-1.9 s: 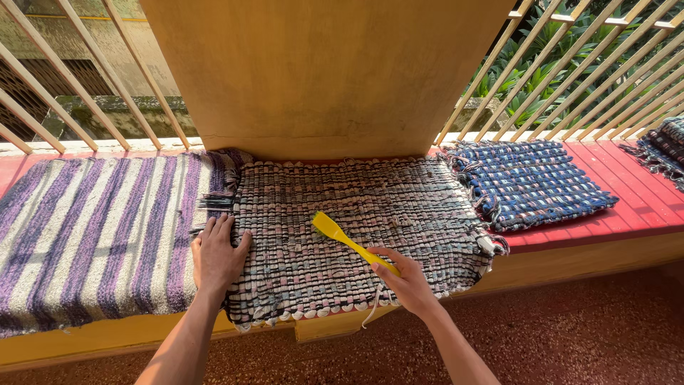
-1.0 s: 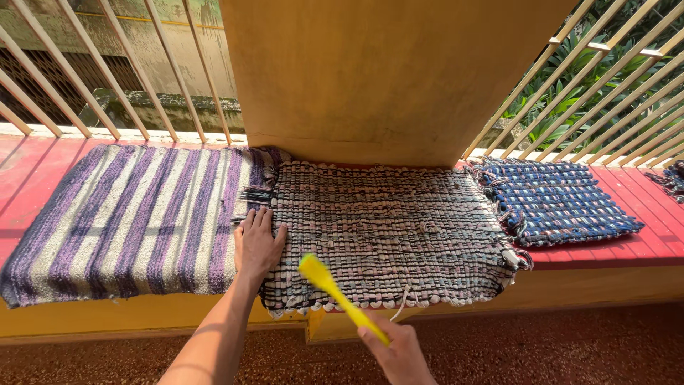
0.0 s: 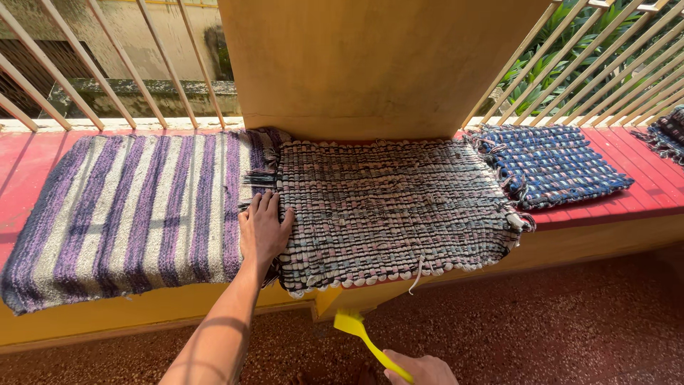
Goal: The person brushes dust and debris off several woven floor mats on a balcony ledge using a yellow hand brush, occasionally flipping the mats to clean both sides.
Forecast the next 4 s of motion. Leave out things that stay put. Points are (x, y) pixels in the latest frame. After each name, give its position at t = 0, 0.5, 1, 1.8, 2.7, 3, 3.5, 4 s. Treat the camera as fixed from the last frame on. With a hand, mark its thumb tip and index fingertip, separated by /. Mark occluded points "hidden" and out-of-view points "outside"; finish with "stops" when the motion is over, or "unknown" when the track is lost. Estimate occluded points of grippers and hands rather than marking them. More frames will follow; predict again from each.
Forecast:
yellow hand brush: (373, 348) (351, 323) (345, 340) (366, 325) (418, 361) (481, 358) (470, 375) (463, 384)
right hand: (391, 372)/(386, 350) (368, 369)/(368, 340) (362, 374)/(367, 349) (378, 350)/(383, 338) (424, 373)/(431, 368) (489, 372)/(487, 373) outside outside

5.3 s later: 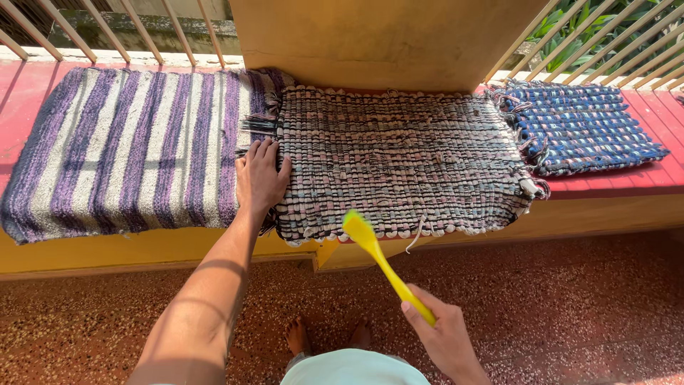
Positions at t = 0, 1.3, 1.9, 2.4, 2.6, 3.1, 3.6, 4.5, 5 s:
yellow hand brush: (387, 268) (401, 311) (351, 272) (354, 310) (376, 312) (385, 284) (465, 268) (455, 216) (495, 177)
left hand: (287, 158)/(272, 142) (288, 157)/(273, 142) (286, 157)/(272, 141) (284, 157)/(271, 141) (285, 157)/(272, 142) (290, 161)/(276, 139) (297, 175)/(287, 154) (299, 190)/(272, 162) (302, 195)/(274, 164)
right hand: (406, 307)/(408, 288) (408, 323)/(412, 320) (366, 298)/(369, 281) (357, 323)/(360, 320) (382, 335)/(386, 327) (408, 321)/(406, 310) (477, 302)/(478, 294) (479, 239)/(475, 231) (506, 192)/(503, 191)

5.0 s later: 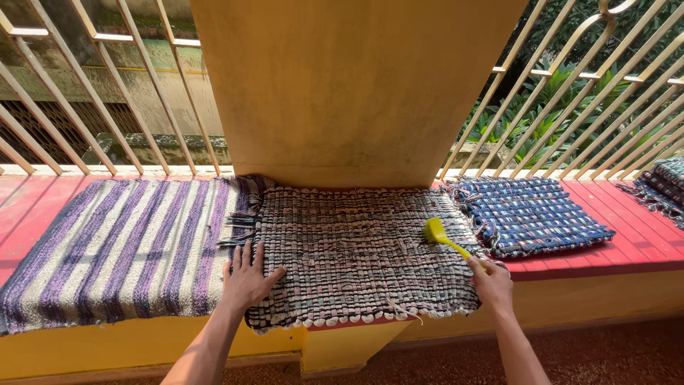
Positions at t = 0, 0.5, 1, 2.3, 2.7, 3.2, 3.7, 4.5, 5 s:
yellow hand brush: (456, 247) (351, 249) (399, 236) (449, 296) (495, 309) (502, 314) (522, 356) (477, 246) (496, 241)
black, pink and grey woven mat: (361, 252) (361, 252) (361, 252) (363, 254) (338, 231) (282, 146) (351, 250) (359, 240) (365, 245)
left hand: (282, 270)/(260, 243) (283, 271)/(260, 243) (285, 271)/(262, 244) (282, 234)/(265, 236) (255, 117)/(257, 121) (330, 23)/(331, 33) (470, 265)/(462, 242) (265, 262)/(236, 258) (252, 260)/(247, 244)
right hand: (467, 260)/(467, 261) (372, 261)/(366, 262) (421, 250)/(418, 246) (467, 321)/(460, 313) (513, 338)/(505, 329) (521, 346)/(513, 339) (530, 367)/(528, 362) (472, 268)/(484, 265) (489, 275)/(500, 272)

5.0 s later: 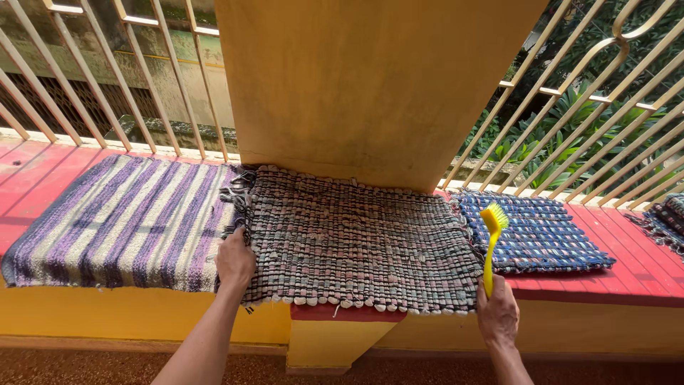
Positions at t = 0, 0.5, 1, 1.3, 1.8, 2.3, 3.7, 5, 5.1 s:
yellow hand brush: (491, 249) (496, 251) (343, 267) (336, 250) (320, 270) (347, 258) (310, 278) (324, 228) (325, 227)
left hand: (246, 247)/(243, 231) (247, 249)/(240, 235) (267, 278)/(252, 234) (261, 296)/(252, 237) (265, 298)/(256, 236) (264, 298)/(255, 236) (246, 295)/(257, 237) stops
right hand: (480, 283)/(492, 281) (493, 276)/(504, 274) (362, 285)/(364, 277) (352, 263)/(355, 259) (341, 282)/(342, 274) (357, 275)/(361, 267) (321, 294)/(323, 280) (334, 236)/(337, 230) (332, 233)/(337, 226)

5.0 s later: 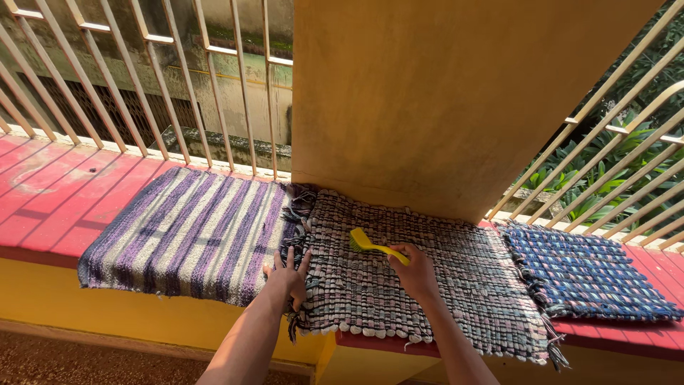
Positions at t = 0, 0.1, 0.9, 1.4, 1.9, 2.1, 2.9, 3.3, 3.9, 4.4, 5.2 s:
yellow hand brush: (379, 248) (381, 247) (368, 254) (388, 241) (365, 236) (389, 232) (375, 230) (373, 234) (368, 241) (373, 243) (376, 248)
left hand: (297, 307)/(309, 251) (297, 307)/(309, 251) (294, 304)/(307, 250) (294, 306)/(307, 251) (294, 307)/(307, 251) (293, 306)/(307, 250) (293, 306)/(307, 250) (293, 304)/(308, 250) (294, 303)/(308, 249) (324, 258)/(313, 237) (324, 258)/(315, 238)
right hand: (390, 258)/(392, 251) (389, 255)/(392, 248) (378, 265)/(379, 254) (392, 252)/(397, 245) (378, 248)/(379, 240) (387, 236)/(393, 232) (378, 240)/(382, 237) (371, 245)/(375, 237) (378, 254)/(377, 247) (382, 255)/(384, 248) (380, 264)/(383, 254)

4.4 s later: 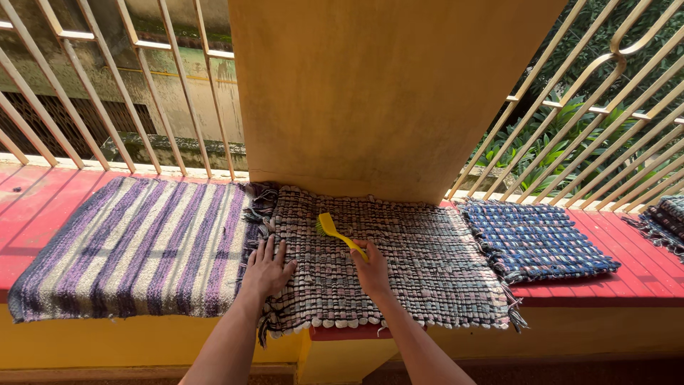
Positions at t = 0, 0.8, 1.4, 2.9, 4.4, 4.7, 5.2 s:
yellow hand brush: (343, 238) (346, 243) (359, 238) (352, 223) (375, 238) (393, 237) (386, 241)
right hand: (353, 250)/(354, 242) (352, 259)/(354, 249) (362, 253)/(368, 244) (356, 233)/(359, 233) (396, 249)/(391, 252) (408, 252)/(405, 257) (398, 254)/(395, 261)

